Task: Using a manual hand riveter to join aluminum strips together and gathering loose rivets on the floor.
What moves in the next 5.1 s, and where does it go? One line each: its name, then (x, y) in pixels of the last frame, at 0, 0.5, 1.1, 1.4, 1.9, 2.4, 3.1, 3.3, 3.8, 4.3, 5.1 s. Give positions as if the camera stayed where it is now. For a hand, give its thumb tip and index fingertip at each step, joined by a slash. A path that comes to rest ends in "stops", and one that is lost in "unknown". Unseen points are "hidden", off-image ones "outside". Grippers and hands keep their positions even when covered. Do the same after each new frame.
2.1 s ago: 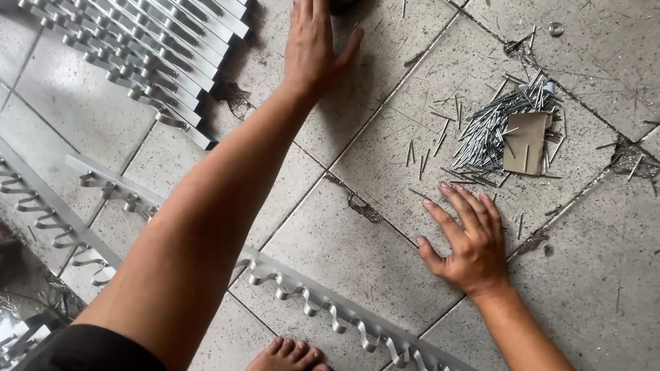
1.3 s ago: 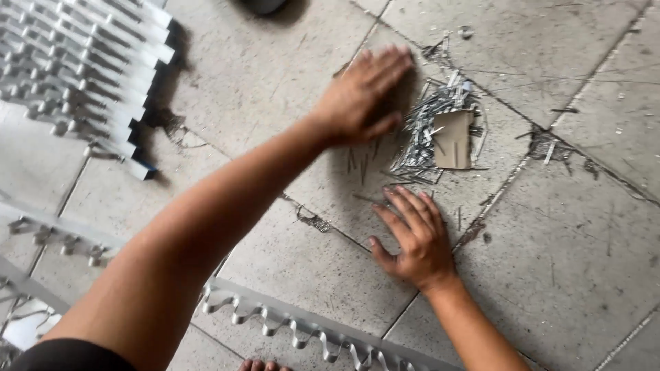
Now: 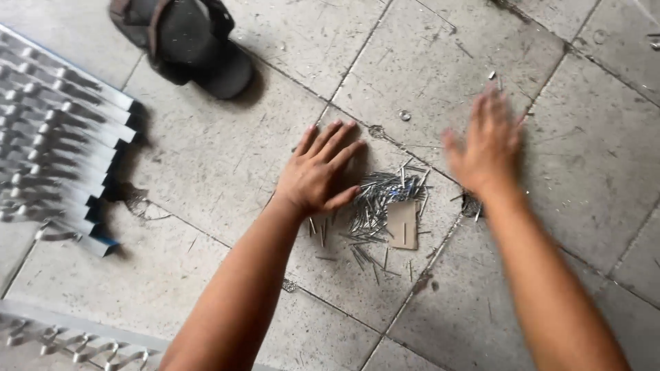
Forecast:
small brown cardboard piece: (402, 225) (402, 225) (402, 225) (402, 225) (402, 225) (402, 225) (402, 225) (402, 225) (402, 225) (401, 213) (431, 298)
left hand: (363, 189)/(363, 137) (367, 188)/(369, 136) (367, 185)/(368, 138) (365, 188)/(366, 141) (364, 186)/(365, 142) (362, 185)/(363, 141) (367, 183)/(368, 140) (365, 184)/(366, 140) (358, 182)/(359, 139) (360, 172)/(359, 131) (382, 204)/(384, 153)
right hand: (446, 132)/(476, 94) (422, 179)/(447, 134) (409, 234)/(444, 195) (405, 254)/(441, 219) (411, 243)/(451, 210) (431, 229)/(458, 200) (455, 212)/(473, 209) (478, 219)/(487, 201) (408, 187)/(424, 160) (402, 215)/(401, 194) (462, 274)/(452, 263)

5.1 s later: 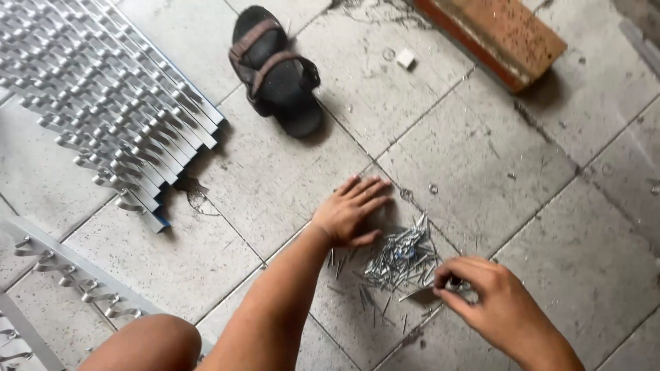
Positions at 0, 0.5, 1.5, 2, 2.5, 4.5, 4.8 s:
aluminum strip with wavy hooks: (155, 314) (155, 314) (155, 314) (155, 314) (155, 314) (155, 314) (236, 347)
pile of loose rivet pins: (398, 261) (398, 261) (419, 227) (387, 204) (405, 195) (396, 282) (396, 282)
left hand: (383, 232)/(391, 192) (381, 215)/(393, 174) (401, 246)/(423, 194) (403, 239)/(432, 204) (413, 225)/(424, 185) (241, 363)/(236, 362) outside
right hand: (441, 295)/(434, 285) (620, 132)/(619, 97) outside (461, 355)/(486, 341) (616, 273)/(639, 269) outside outside

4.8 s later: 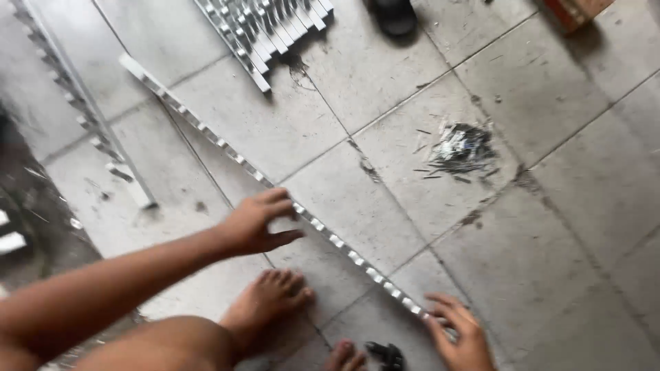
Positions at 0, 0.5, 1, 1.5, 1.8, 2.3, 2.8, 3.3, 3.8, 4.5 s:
aluminum strip with wavy hooks: (296, 208) (312, 209) (319, 189) stops
black hand riveter with yellow grips: (386, 357) (386, 357) outside (384, 309) (333, 287) (336, 291) (344, 294) (324, 290) (366, 274) (379, 318)
small silver blind rivet: hidden hidden hidden hidden hidden outside (410, 340) (384, 335) (404, 247) (434, 275)
left hand: (299, 232)/(291, 220) (311, 211)/(314, 205) (351, 277)/(380, 246) (380, 329)/(386, 311) (334, 299)/(328, 284) (332, 318)/(331, 297) (336, 320)/(336, 301) (327, 312)/(319, 297) (372, 297)/(369, 287) (395, 330)/(403, 334)
right hand: (429, 321)/(429, 318) (488, 361)/(499, 347) outside/(409, 366) outside outside outside (412, 344)/(415, 338) (388, 343)/(390, 333) (337, 356)/(361, 314) outside/(363, 355)

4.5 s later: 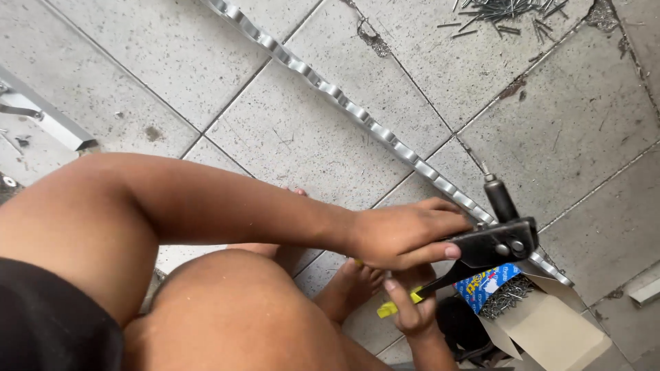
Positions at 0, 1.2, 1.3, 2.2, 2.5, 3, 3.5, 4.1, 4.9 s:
black hand riveter with yellow grips: (459, 266) (424, 242) (426, 246) (422, 222) (425, 230) (424, 230) (416, 235) (425, 232) (427, 240)
left hand: (454, 252)/(454, 245) (367, 229)/(359, 205) (390, 248)/(384, 222) (438, 181)/(437, 213) (445, 177)/(443, 210) (449, 188)/(442, 213) (449, 197)/(432, 219) (448, 195)/(438, 221) (453, 197)/(434, 218)
right hand: (395, 288)/(398, 258) (419, 256)/(419, 277) (402, 262)/(419, 281) (402, 257)/(414, 257) (405, 273)/(408, 282) (397, 270)/(401, 264) (388, 272)/(395, 282) (396, 261)/(401, 271) (430, 302)/(447, 287)

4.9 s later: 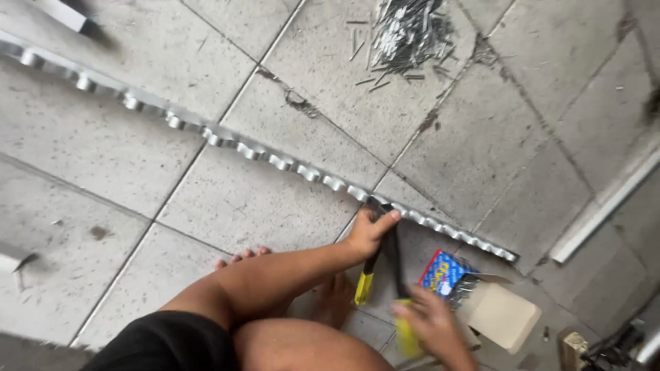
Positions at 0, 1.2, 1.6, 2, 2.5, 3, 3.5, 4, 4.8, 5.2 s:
black hand riveter with yellow grips: (384, 258) (450, 260) (364, 304) (355, 300) (348, 298) (347, 295) (349, 310) (340, 303) (351, 277) (329, 275)
small silver blind rivet: hidden hidden hidden hidden hidden hidden (438, 261) (392, 264) (406, 250) (338, 145)
left hand: (395, 215)/(384, 235) (445, 304)/(461, 270) (350, 327)/(359, 296) (342, 317)/(348, 291) (341, 309)/(343, 283) (337, 312)/(342, 279) (341, 323)/(345, 293) (331, 315)/(340, 290) (365, 312)/(359, 283) (338, 290)/(341, 269)
right hand: (400, 309)/(410, 288) (423, 335)/(412, 321) (452, 302)/(459, 292) (450, 297)/(452, 297) (449, 301)/(451, 292) (449, 303)/(451, 300) (443, 273)/(443, 268) (396, 260)/(393, 251) (413, 259)/(408, 246) (397, 237)/(393, 227)

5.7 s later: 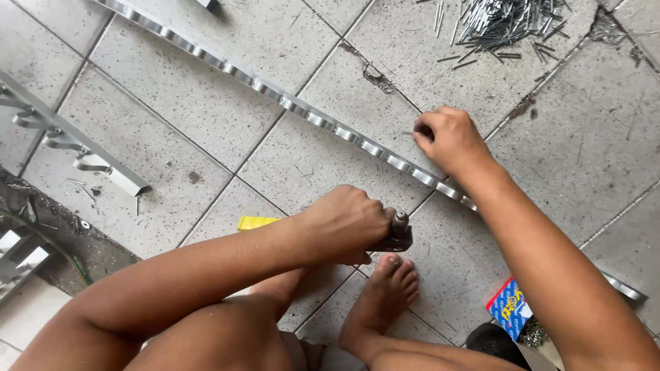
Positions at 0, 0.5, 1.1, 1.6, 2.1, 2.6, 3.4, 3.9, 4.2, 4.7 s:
black hand riveter with yellow grips: (345, 237) (350, 232) (343, 237) (337, 235) (338, 236) (337, 237) (468, 197) (421, 238) stops
small silver blind rivet: (409, 133) (441, 145) (445, 144) (403, 221) (406, 207) (404, 206) (480, 159) (411, 156) hidden hidden
left hand: (361, 251)/(368, 222) (365, 246)/(366, 222) (357, 257)/(360, 226) (352, 248)/(360, 230) (352, 248)/(358, 231) (351, 252)/(357, 231) (476, 213)/(461, 170) (454, 212)/(445, 210) (453, 214)/(444, 216) (436, 205)/(422, 221)
right hand: (419, 135)/(419, 128) (449, 131)/(446, 124) (458, 150)/(456, 144) (415, 224)/(412, 220) (412, 206)/(408, 195) (409, 201)/(403, 190) (370, 257)/(382, 215) (384, 296)/(385, 270) (397, 275)/(395, 260) (404, 271)/(409, 272)

